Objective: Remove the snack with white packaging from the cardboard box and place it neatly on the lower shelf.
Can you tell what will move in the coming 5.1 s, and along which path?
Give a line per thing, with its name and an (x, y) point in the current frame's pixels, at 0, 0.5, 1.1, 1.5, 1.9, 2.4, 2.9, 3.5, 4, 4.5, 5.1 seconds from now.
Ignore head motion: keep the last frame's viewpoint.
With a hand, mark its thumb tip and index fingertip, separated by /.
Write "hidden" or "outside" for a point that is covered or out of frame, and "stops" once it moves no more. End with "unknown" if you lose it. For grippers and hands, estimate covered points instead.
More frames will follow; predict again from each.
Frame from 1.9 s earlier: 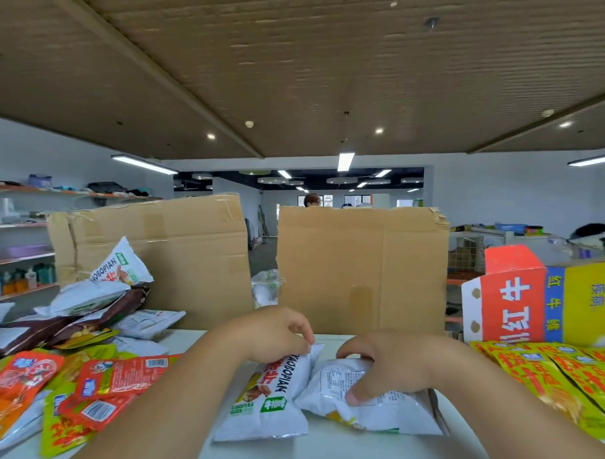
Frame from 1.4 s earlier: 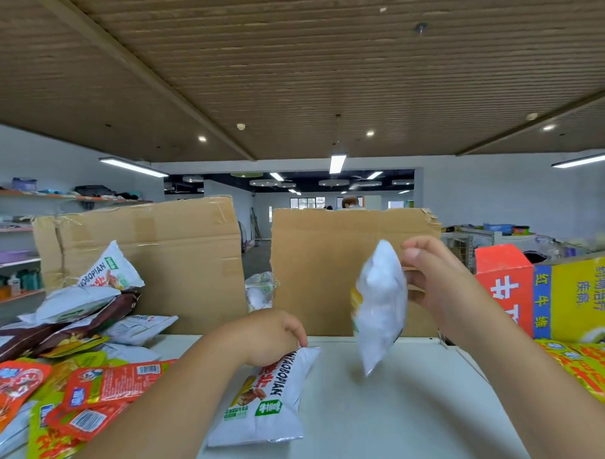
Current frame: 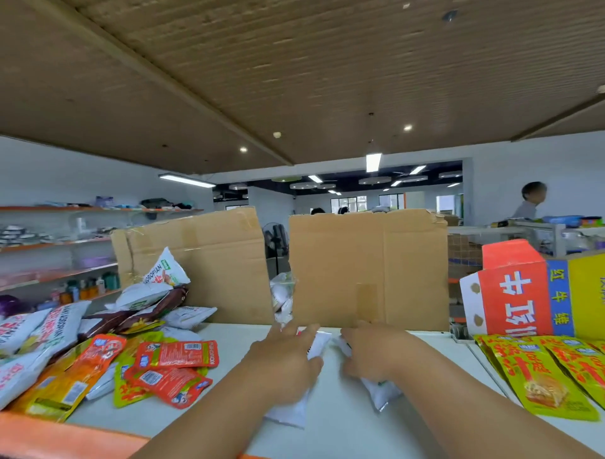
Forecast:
white snack bag: (298, 379) (299, 379) (442, 356) hidden hidden hidden hidden outside outside outside outside
white snack bag: (371, 377) (382, 391) (590, 448) hidden hidden hidden hidden hidden outside outside outside
left hand: (317, 358)/(319, 327) (299, 391)/(317, 342) (418, 377)/(441, 308) unknown
right hand: (351, 360)/(354, 353) (361, 391)/(355, 359) (557, 416)/(516, 332) unknown

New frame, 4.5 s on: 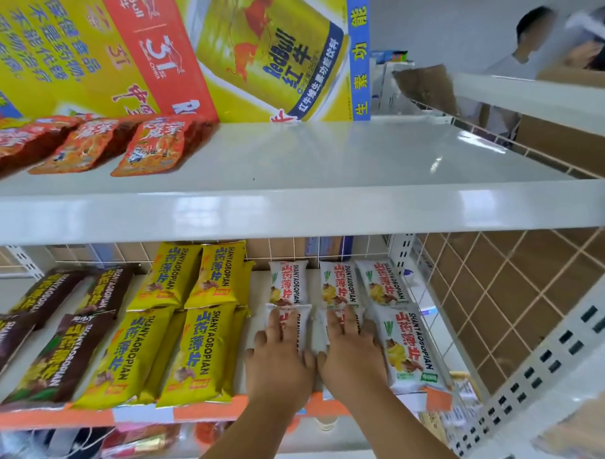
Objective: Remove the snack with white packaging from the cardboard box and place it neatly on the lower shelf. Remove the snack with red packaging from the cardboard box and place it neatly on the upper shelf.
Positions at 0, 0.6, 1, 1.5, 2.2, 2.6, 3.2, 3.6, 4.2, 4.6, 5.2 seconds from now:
white snack bag: (287, 341) (285, 345) (269, 370) stops
white snack bag: (344, 339) (342, 346) (341, 365) stops
left hand: (308, 348)/(292, 309) (308, 352)/(289, 312) (297, 400)/(294, 353) outside unknown
right hand: (320, 348)/(333, 304) (315, 354)/(335, 311) (310, 400)/(328, 373) outside unknown

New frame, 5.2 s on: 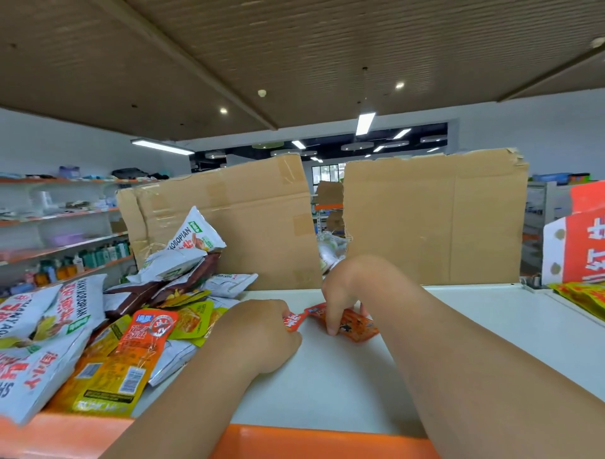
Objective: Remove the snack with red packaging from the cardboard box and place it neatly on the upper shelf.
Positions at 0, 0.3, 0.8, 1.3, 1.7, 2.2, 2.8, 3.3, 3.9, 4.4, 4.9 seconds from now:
red snack packet: (345, 322) (340, 311) (445, 247) outside outside outside outside outside hidden hidden outside
red snack packet: (291, 323) (293, 316) (373, 245) outside outside outside outside outside outside outside outside
left hand: (297, 326)/(287, 314) (302, 323)/(291, 303) (381, 262)/(374, 239) outside outside outside outside outside outside outside outside
right hand: (330, 337)/(340, 316) (327, 318)/(336, 305) (426, 246)/(429, 223) outside outside outside outside outside outside outside outside

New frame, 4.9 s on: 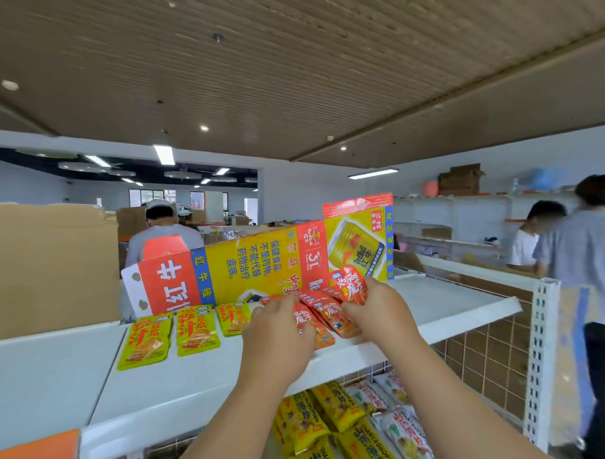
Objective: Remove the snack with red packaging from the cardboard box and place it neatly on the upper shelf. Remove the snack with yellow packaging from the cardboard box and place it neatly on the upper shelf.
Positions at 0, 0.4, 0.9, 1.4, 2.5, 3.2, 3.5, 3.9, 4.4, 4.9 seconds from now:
red snack packet: (350, 287) (357, 299) (345, 305) (341, 304) (345, 303) (345, 298) (368, 308) stops
left hand: (308, 320)/(296, 295) (309, 316)/(284, 297) (304, 315)/(281, 301) (299, 319)/(280, 307) (294, 319)/(279, 308) (301, 312)/(288, 301) (224, 319)/(212, 304) outside unknown
right hand: (342, 304)/(355, 291) (357, 302)/(375, 299) (353, 307)/(366, 302) (355, 307)/(364, 302) (362, 293)/(370, 297) (356, 293)/(359, 290) (297, 301)/(300, 287) (21, 333)/(54, 322) outside outside

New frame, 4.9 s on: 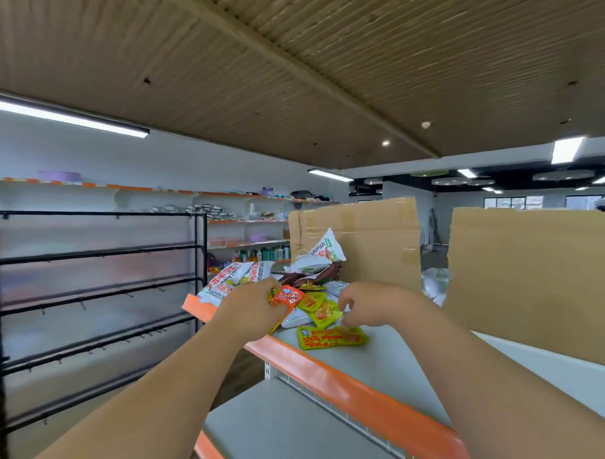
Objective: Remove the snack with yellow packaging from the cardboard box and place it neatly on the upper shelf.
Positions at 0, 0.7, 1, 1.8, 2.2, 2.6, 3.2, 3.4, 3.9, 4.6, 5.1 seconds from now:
yellow snack packet: (332, 337) (355, 345) (415, 328) (467, 361) outside outside outside outside outside outside outside
orange and red snack packet: (284, 303) (309, 292) (355, 304) (400, 338) (489, 318) outside outside outside outside outside outside
left hand: (284, 303)/(282, 285) (299, 289)/(300, 289) (343, 293)/(356, 277) (390, 343)/(397, 325) (490, 341)/(493, 315) outside outside outside outside outside outside
right hand: (341, 322)/(343, 310) (335, 350)/(356, 334) (387, 332)/(417, 330) (448, 361)/(462, 346) outside outside outside outside outside outside outside

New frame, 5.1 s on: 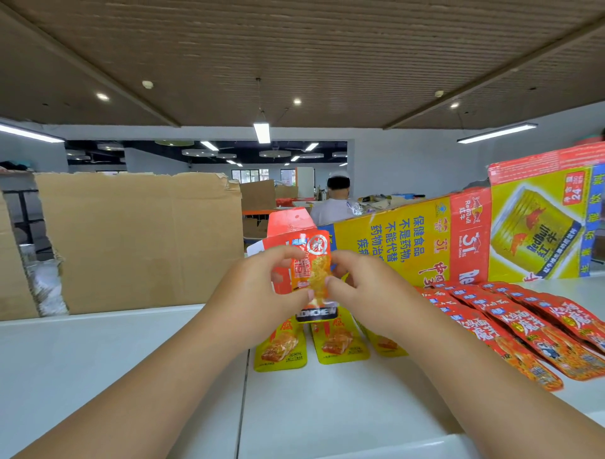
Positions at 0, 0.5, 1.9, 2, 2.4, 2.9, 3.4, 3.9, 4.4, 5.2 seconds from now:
orange and red snack packet: (313, 276) (349, 252) outside outside outside outside outside outside outside hidden
left hand: (314, 289)/(308, 253) (324, 301)/(333, 272) (577, 275)/(569, 241) outside outside outside outside outside outside outside
right hand: (322, 276)/(319, 273) (337, 271)/(355, 231) outside outside outside outside outside outside outside outside

